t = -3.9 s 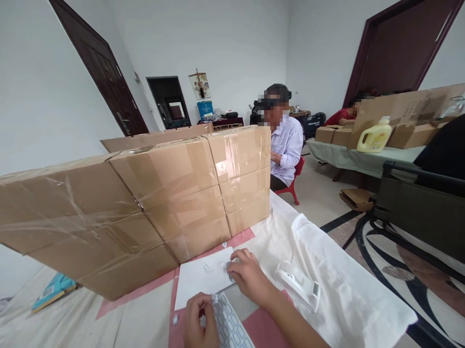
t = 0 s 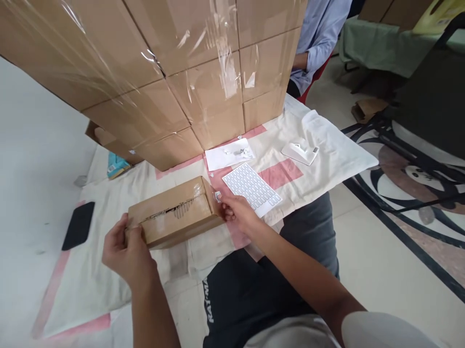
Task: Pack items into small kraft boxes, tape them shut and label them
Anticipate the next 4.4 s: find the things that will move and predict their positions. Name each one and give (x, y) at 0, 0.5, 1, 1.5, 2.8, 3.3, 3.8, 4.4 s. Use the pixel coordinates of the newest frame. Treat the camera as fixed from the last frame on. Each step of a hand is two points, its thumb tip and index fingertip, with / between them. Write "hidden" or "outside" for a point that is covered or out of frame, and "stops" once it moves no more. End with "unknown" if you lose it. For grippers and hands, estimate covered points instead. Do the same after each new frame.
small white label sticker: (218, 196) (213, 197) (214, 192) hidden (240, 210) (226, 196) (215, 196) (288, 91)
left hand: (137, 223)/(122, 218) (140, 224)/(122, 217) (139, 224)/(126, 216) (139, 224)/(132, 217) (137, 225)/(134, 219) stops
right hand: (216, 194)/(225, 205) (212, 193)/(219, 200) (211, 193)/(220, 202) (222, 206)/(238, 214) (237, 206)/(243, 217) (226, 194)/(224, 200) (216, 198)/(210, 203) (224, 173)/(215, 173)

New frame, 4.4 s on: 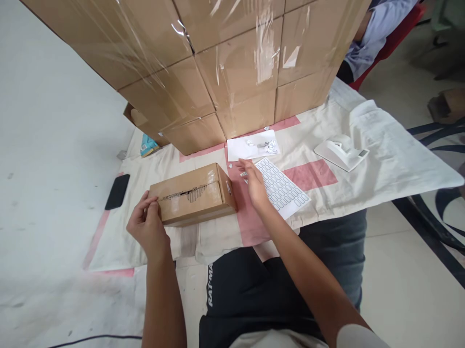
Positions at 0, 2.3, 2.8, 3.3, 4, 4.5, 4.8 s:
small kraft box with torn seam: (192, 195) (356, 63) hidden hidden (355, 68) stops
small kraft box: (139, 122) (139, 122) (128, 106) (129, 113) (193, 203) (209, 213) (211, 232)
blue snack packet: (148, 145) (148, 145) (142, 136) (129, 136) (189, 235) (81, 283) (188, 192)
left hand: (158, 203)/(157, 198) (216, 207)/(217, 197) (152, 137)/(147, 135) (133, 139)/(129, 138) (173, 248)/(166, 241) (48, 327)/(1, 328) (184, 223)/(161, 195)
right hand: (245, 167)/(235, 165) (330, 45)/(369, 12) (132, 140)/(128, 124) (132, 137)/(142, 136) (219, 237)/(236, 228) (250, 250)/(263, 233) (252, 260)/(254, 238)

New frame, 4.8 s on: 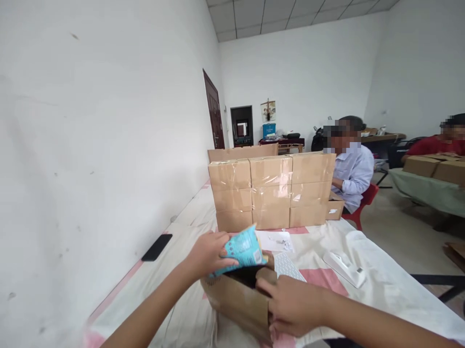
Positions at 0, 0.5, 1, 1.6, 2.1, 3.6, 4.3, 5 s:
small kraft box: (240, 295) (232, 298) (233, 282) (227, 280) (226, 277) (228, 273) stops
blue snack packet: (241, 250) (252, 261) (243, 289) (236, 277) hidden hidden hidden hidden
left hand: (238, 267)/(229, 247) (243, 279)/(236, 257) (225, 303)/(233, 283) (203, 281)/(211, 269) (201, 275)/(199, 250) (227, 291)/(219, 267) stops
right hand: (270, 334)/(272, 313) (273, 321)/(260, 311) (283, 295)/(275, 295) (247, 310)/(243, 281) (249, 276)/(258, 246) (353, 264)/(356, 271) (344, 265)/(352, 266) (340, 260)/(352, 265)

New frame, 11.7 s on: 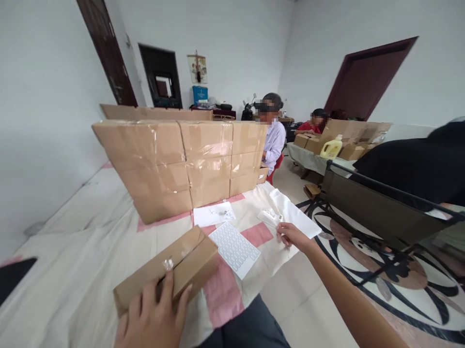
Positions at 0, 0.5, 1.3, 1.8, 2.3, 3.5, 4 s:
small kraft box: hidden (194, 264) (192, 265) (192, 266) (193, 267) (142, 283) (142, 283)
right hand: (274, 228)/(280, 233) (223, 246)/(210, 235) (191, 228)/(193, 212) (193, 233)/(202, 234) (202, 238)/(220, 230) (255, 255)/(248, 249) (251, 270)/(250, 275)

